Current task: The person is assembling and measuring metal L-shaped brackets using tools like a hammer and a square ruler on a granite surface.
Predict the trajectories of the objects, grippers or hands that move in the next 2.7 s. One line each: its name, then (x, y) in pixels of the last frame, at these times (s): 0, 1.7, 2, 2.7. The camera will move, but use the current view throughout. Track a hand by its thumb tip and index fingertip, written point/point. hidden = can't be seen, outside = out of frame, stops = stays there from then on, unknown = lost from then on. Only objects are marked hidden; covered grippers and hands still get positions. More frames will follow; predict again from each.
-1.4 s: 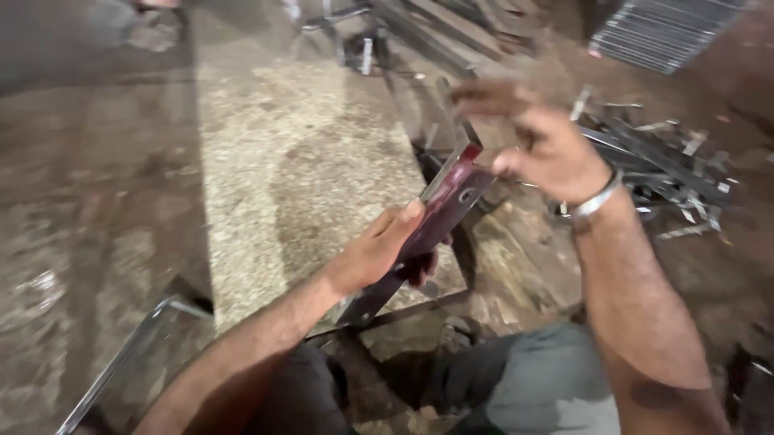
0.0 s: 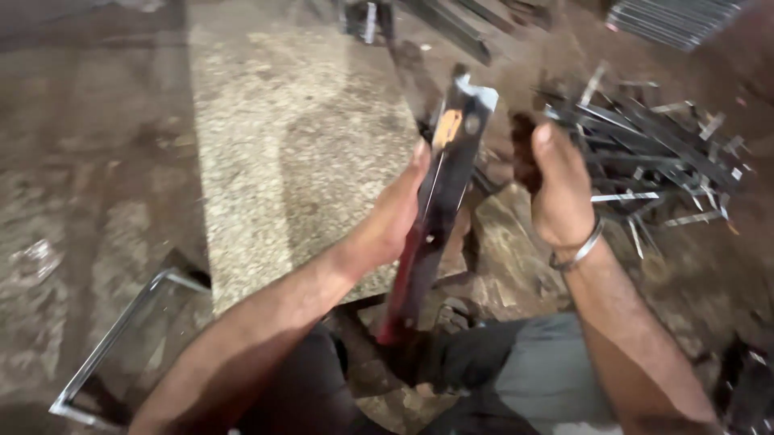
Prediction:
U-shaped metal bracket: (438, 205) (90, 357) (112, 382) (149, 381)
left hand: (421, 149)/(457, 167) (104, 355)/(95, 335) (121, 375)/(123, 368) (156, 381)/(153, 369)

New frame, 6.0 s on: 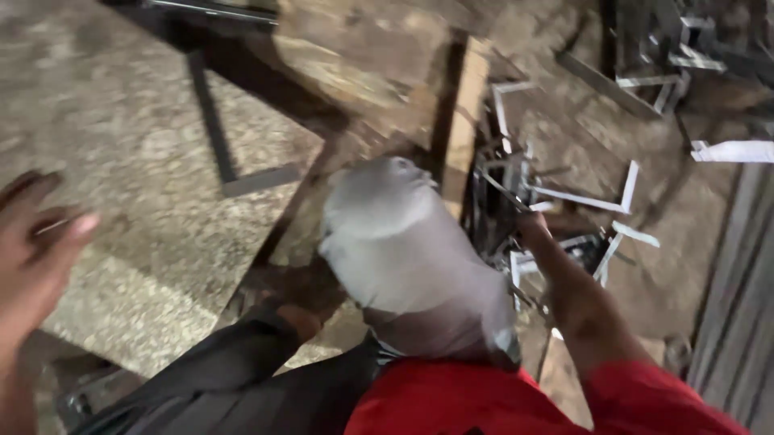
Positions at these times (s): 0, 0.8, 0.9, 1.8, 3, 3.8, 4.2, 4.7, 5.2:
U-shaped metal bracket: (514, 205) (545, 188) (522, 126) (98, 214) (141, 194) (140, 196) (159, 190) (147, 195) (144, 193)
dark metal square ruler: (215, 135) (215, 135) (215, 135) (215, 135) (215, 135) (215, 135) (215, 135) (215, 135) (220, 102)
left hand: (89, 222)/(53, 187) (57, 193)/(14, 132) (53, 191)/(11, 127) (80, 184)/(119, 187) (178, 217)/(109, 180) (179, 220)/(113, 184) (173, 193)/(128, 177) (174, 216)/(106, 181) (175, 215)/(107, 176)
right hand: (505, 227)/(509, 223) (529, 66)/(546, 64) (489, 16)/(513, 7) (170, 204)/(165, 162) (246, 200)/(256, 186) (244, 203)/(251, 188) (240, 204)/(249, 191) (233, 171)/(240, 163) (280, 168)/(284, 143)

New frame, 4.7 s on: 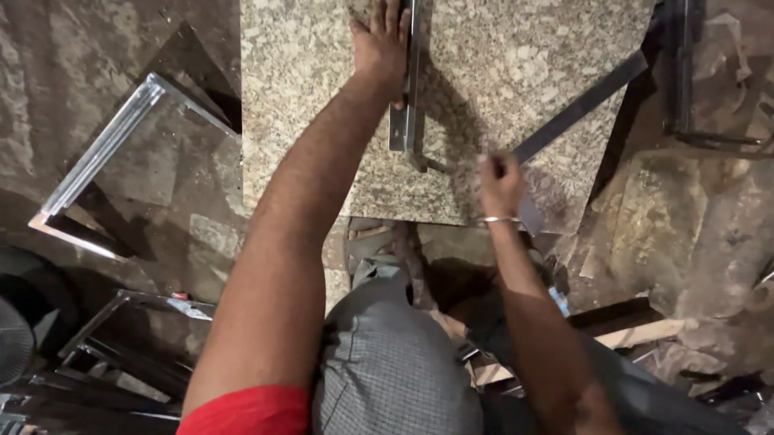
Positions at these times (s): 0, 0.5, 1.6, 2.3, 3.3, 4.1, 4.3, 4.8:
U-shaped metal bracket: (408, 66) (407, 60) (401, 51) (401, 51) (419, 8) (417, 10) (419, 13) (424, 9)
dark metal square ruler: (566, 117) (571, 124) outside outside (512, 26) (481, 75) (479, 77) (493, 75)
left hand: (395, 108)/(403, 7) (396, 107)/(409, 5) (387, 110)/(397, 14) (385, 109)/(399, 20) (403, 43)/outside (393, 39)/outside (398, 46)/outside (406, 51)/outside
right hand: (483, 156)/(491, 155) (499, 193)/(527, 183) outside outside (477, 43)/(474, 52) (460, 95)/(462, 87) (459, 99)/(460, 86) (464, 104)/(467, 107)

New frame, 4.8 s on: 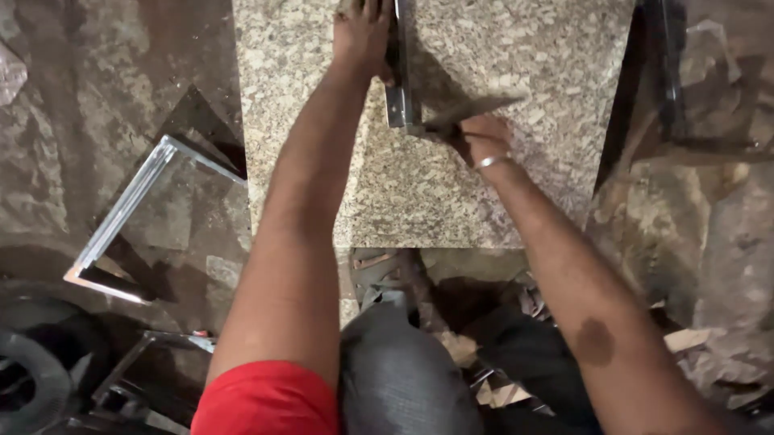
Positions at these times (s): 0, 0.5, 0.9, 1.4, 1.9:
U-shaped metal bracket: (398, 46) (393, 37) (402, 83) (474, 180) (526, 121)
dark metal square ruler: (466, 112) (532, 98) (522, 103) stops
left hand: (386, 88)/outside (425, 141)/(404, 82) (477, 173)/(462, 157) (427, 176)/(424, 121) (458, 152)/(432, 162)
right hand: (451, 130)/(455, 132) (472, 173)/(493, 150) (442, 157)/(447, 141) (564, 141)/(555, 161) (741, 205)/(673, 206)

